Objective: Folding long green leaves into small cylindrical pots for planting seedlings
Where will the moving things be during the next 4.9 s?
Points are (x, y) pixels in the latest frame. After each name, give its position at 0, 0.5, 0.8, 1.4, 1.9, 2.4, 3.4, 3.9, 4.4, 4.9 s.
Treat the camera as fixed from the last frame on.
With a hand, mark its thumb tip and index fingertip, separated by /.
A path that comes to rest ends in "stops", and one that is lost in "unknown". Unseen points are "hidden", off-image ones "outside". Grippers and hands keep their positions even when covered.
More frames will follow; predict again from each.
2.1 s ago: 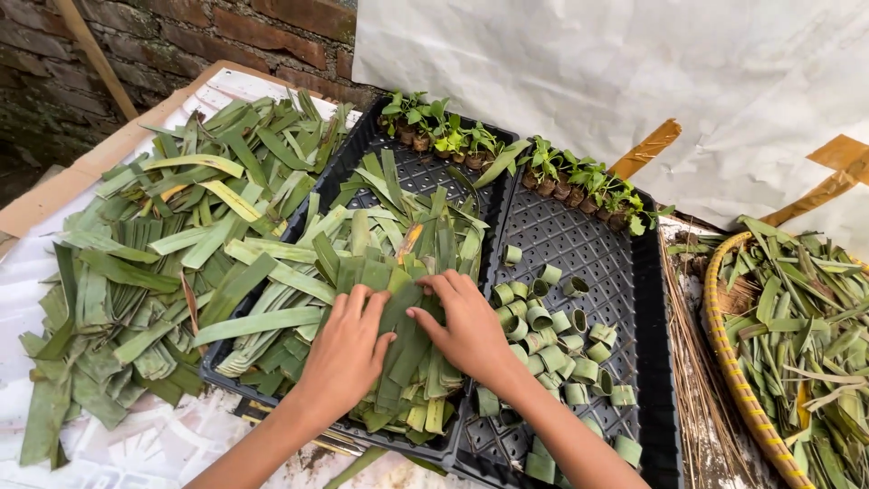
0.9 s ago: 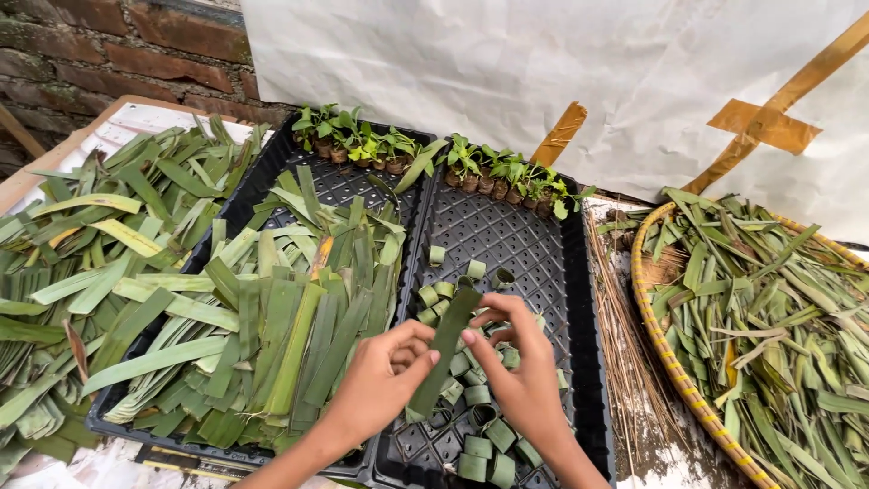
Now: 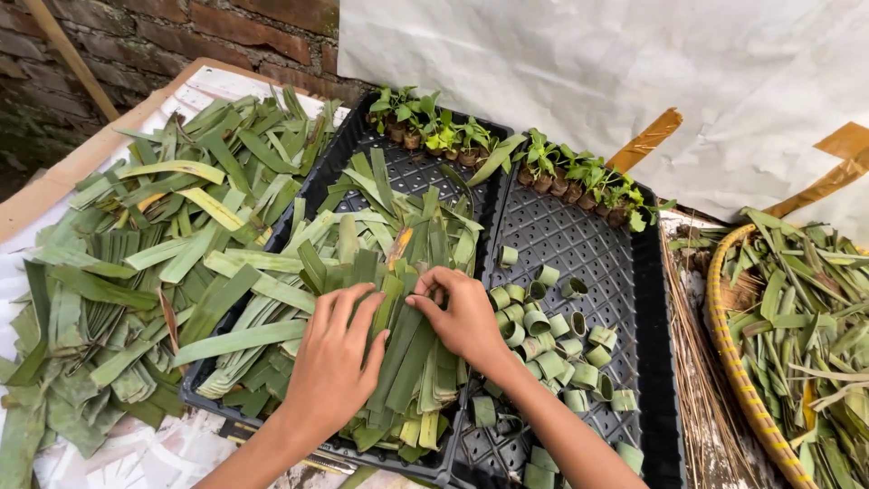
green leaf strip for a rolled pot: (415, 340) (420, 302) (480, 323) (597, 375) (572, 367) (569, 352) (613, 355) (604, 352) (588, 344) (572, 340)
left hand: (383, 332)/(383, 298) (405, 322)/(402, 290) (451, 344)/(460, 330) (597, 373)/(598, 369) (571, 349)/(583, 353) (560, 337)/(572, 332) (600, 370)/(608, 365) (600, 369)/(599, 362) (580, 353)/(583, 355) (566, 344)/(569, 347)
right hand: (409, 298)/(419, 301) (444, 279)/(437, 271) (512, 300)/(505, 297) (619, 378)/(612, 357) (605, 366)/(601, 345) (563, 390)/(580, 352) (608, 367)/(610, 375) (604, 365)/(606, 377) (612, 351)/(599, 354) (593, 373)/(577, 366)

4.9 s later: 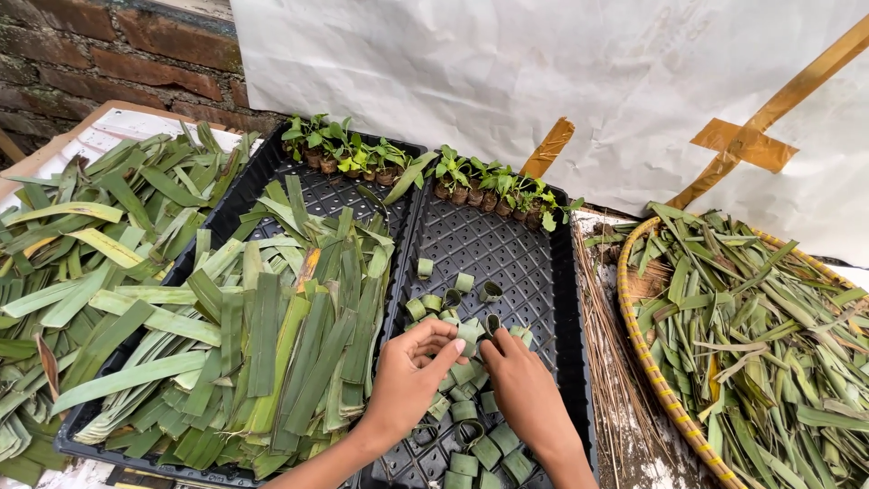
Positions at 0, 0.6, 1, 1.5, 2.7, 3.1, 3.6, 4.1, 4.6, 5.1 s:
green leaf strip for a rolled pot: (467, 338) (458, 329) (465, 330) (469, 342) (466, 348) (466, 342) (471, 354) (477, 349) (459, 330) (483, 351)
thin wooden pinning stick: hidden (528, 364) (528, 367) (530, 379) (524, 384) (526, 377) (519, 368) (516, 355) (513, 343) (520, 359)
left hand: (462, 343)/(465, 345) (456, 337)/(460, 331) (459, 342)/(462, 336) (464, 361)/(466, 350) (462, 345)/(467, 353) (468, 351)/(467, 353) (474, 360)/(477, 364) (467, 361)/(469, 362) (460, 340)/(465, 338) (485, 365)/(488, 360)
right hand: (508, 370)/(492, 366) (487, 349)/(476, 340) (479, 354)/(474, 352) (483, 364)/(479, 363) (481, 358)/(476, 366) (482, 358)/(476, 364) (481, 360)/(492, 375) (499, 358)/(501, 350) (507, 347)/(501, 348) (498, 348)/(499, 363)

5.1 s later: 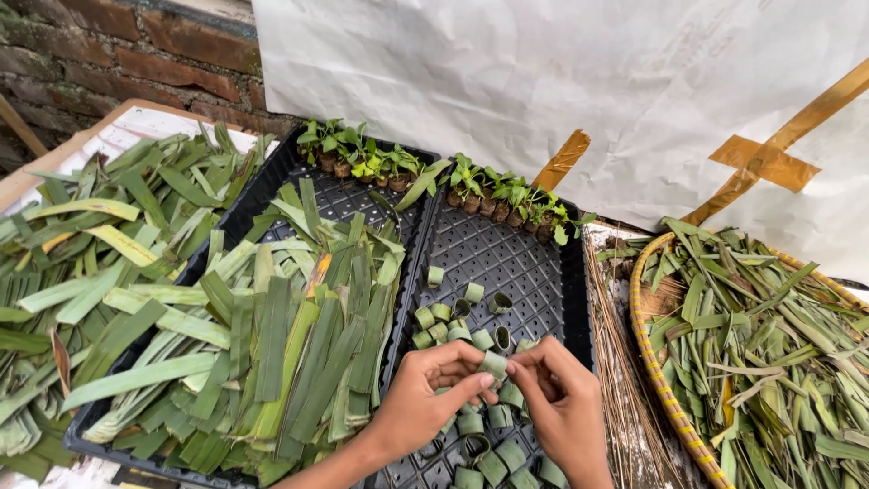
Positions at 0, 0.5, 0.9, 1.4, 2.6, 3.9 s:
green leaf strip for a rolled pot: (493, 365) (487, 368) (464, 338) (473, 350) (489, 364) hidden
thin wooden pinning stick: (530, 375) (526, 369) (516, 378) (584, 349) hidden hidden
left hand: (494, 380)/(498, 375) (488, 376)/(489, 377) (465, 345)/(467, 344) (475, 358)/(476, 361) (470, 367)/(483, 355) (326, 394)/(326, 369)
right hand: (508, 363)/(509, 378) (506, 366)/(505, 376) (504, 374)/(502, 385) (584, 350)/(577, 360) (494, 373)/(504, 382) (343, 353)/(357, 317)

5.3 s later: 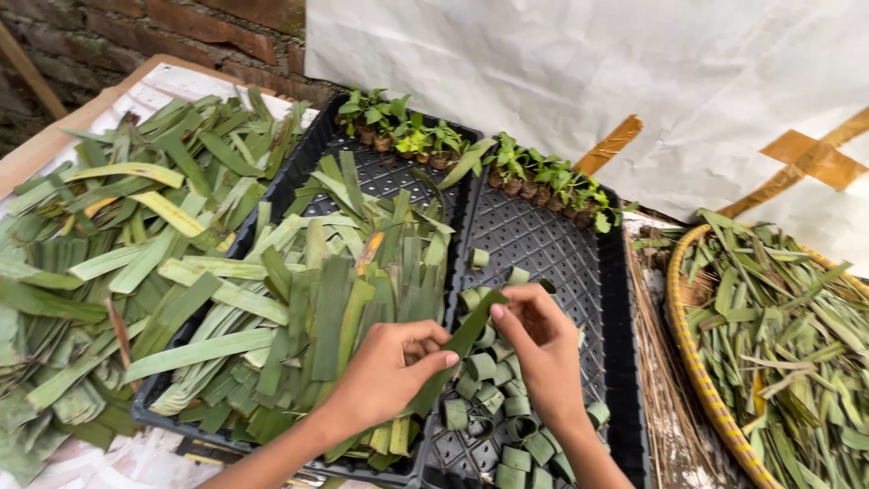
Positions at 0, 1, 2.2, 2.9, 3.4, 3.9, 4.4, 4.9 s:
dark green leaf strip for a rolled pot: (459, 342) (546, 393) (553, 381) (575, 372) (562, 375) (553, 359) (566, 335) (562, 350)
left hand: (456, 355)/(457, 363) (536, 374)/(556, 366) (534, 376)/(551, 353) (554, 386)/(563, 381) (555, 391)/(543, 370) (543, 366)/(547, 356) (556, 341)/(559, 339) (556, 354)/(556, 352)
right hand: (495, 308)/(495, 310) (566, 388)/(564, 367) (557, 386)/(559, 400) (573, 377)/(572, 393) (565, 375)/(563, 390) (586, 367)/(571, 381) (543, 357)/(552, 349) (601, 387)/(587, 380)

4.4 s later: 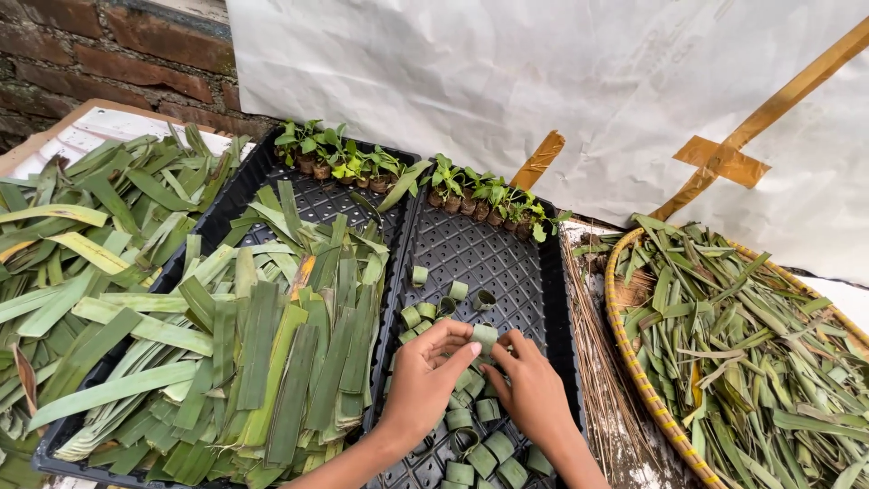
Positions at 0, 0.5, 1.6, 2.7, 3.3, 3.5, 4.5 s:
dark green leaf strip for a rolled pot: (483, 338) (480, 354) (490, 353) (501, 324) (499, 321) (497, 322) (503, 329)
thin wooden pinning stick: hidden (521, 376) (503, 374) (530, 342) (516, 341) (516, 344) hidden
left hand: (478, 346)/(482, 344) (478, 359)/(480, 357) (482, 367)/(485, 364) (495, 332)/(495, 332) (493, 333)/(492, 333) (491, 334)/(490, 333) (492, 334)/(489, 352)
right hand: (483, 366)/(492, 357) (520, 387)/(509, 382) (497, 378)/(489, 375) (526, 340)/(508, 338) (513, 344)/(503, 342) (510, 343)/(504, 339) (516, 342)/(503, 353)

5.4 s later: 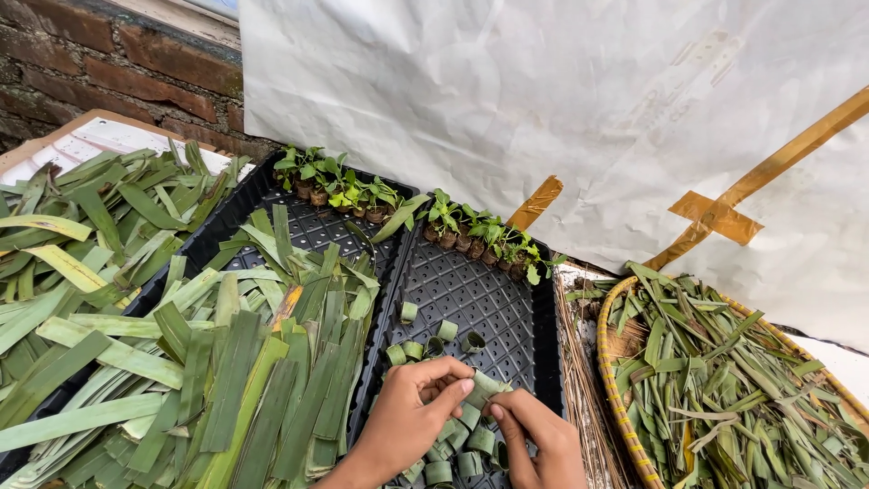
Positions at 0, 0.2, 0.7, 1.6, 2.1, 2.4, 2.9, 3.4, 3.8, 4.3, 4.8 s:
left hand: (473, 383)/(479, 390) (473, 386)/(478, 397) (474, 386)/(479, 394) (465, 381)/(471, 391) (469, 386)/(473, 393) (472, 393)/(477, 390) (477, 395)/(471, 398) (478, 392)/(476, 402) (481, 398)/(472, 406) (478, 396)/(468, 405) (476, 396)/(465, 404)

